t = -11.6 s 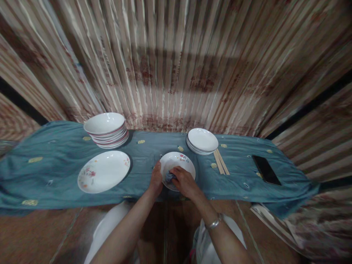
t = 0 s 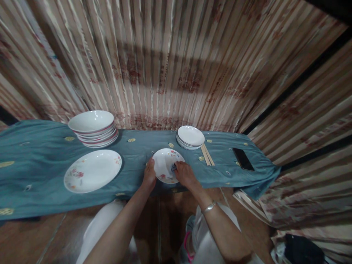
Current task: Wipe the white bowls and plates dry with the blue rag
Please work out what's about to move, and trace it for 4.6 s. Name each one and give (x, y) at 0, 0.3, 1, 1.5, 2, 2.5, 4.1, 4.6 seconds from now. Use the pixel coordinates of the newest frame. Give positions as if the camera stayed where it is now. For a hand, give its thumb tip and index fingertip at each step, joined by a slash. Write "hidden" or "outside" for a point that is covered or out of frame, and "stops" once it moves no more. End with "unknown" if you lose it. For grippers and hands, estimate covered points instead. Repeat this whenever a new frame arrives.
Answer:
small white floral bowl: hidden (169, 164) (167, 165) (168, 164) (168, 164) (169, 158) hidden (162, 159)
blue rag: (173, 169) (171, 173) (179, 163) (178, 155) (185, 153) (192, 149) (177, 142) (179, 151)
right hand: (177, 169)/(175, 167) (173, 174)/(170, 172) (179, 163)/(176, 161) (180, 159)/(178, 157) (186, 153)/(185, 154) (196, 146)/(191, 146) (178, 144)/(176, 139) (180, 153)/(179, 148)

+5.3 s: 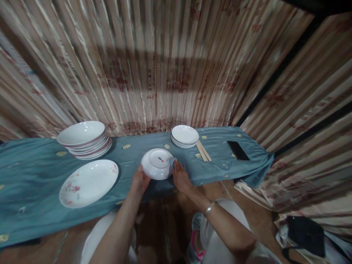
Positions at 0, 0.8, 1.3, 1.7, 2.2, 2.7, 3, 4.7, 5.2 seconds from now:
blue rag: (172, 163) (158, 174) (145, 171) (139, 166) (142, 159) (160, 150) (167, 150) (148, 168) (146, 158)
left hand: (146, 165)/(146, 157) (145, 166)/(148, 160) (141, 169)/(147, 164) stops
right hand: (175, 170)/(173, 159) (167, 188)/(158, 176) (150, 180)/(143, 174) (140, 172)/(139, 169) (144, 159)/(143, 159) (163, 150)/(161, 150) (171, 152)/(168, 150) (152, 173)/(147, 165) (149, 161)/(146, 155)

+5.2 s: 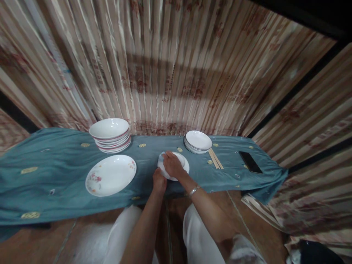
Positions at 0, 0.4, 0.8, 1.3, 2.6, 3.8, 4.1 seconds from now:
blue rag: (162, 158) (168, 154) (178, 153) (185, 161) (179, 167) (169, 159) (174, 158)
right hand: (164, 160)/(162, 155) (172, 156)/(170, 152) (180, 157)/(177, 153) (186, 165)/(185, 159) (180, 176)/(179, 166) (172, 161)/(170, 155) (177, 162)/(175, 156)

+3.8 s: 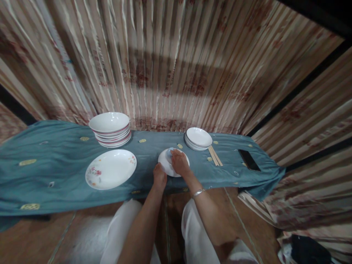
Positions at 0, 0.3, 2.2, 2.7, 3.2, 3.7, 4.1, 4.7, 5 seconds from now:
blue rag: (169, 155) (174, 154) (158, 156) (161, 151) (167, 148) (178, 148) (183, 152) (188, 160) (188, 164)
right hand: (172, 157)/(170, 151) (177, 158)/(175, 152) (160, 160)/(158, 157) (164, 152)/(164, 150) (170, 151)/(170, 151) (180, 149)/(179, 148) (185, 153)/(183, 150) (187, 164)/(189, 159) (185, 170)/(189, 163)

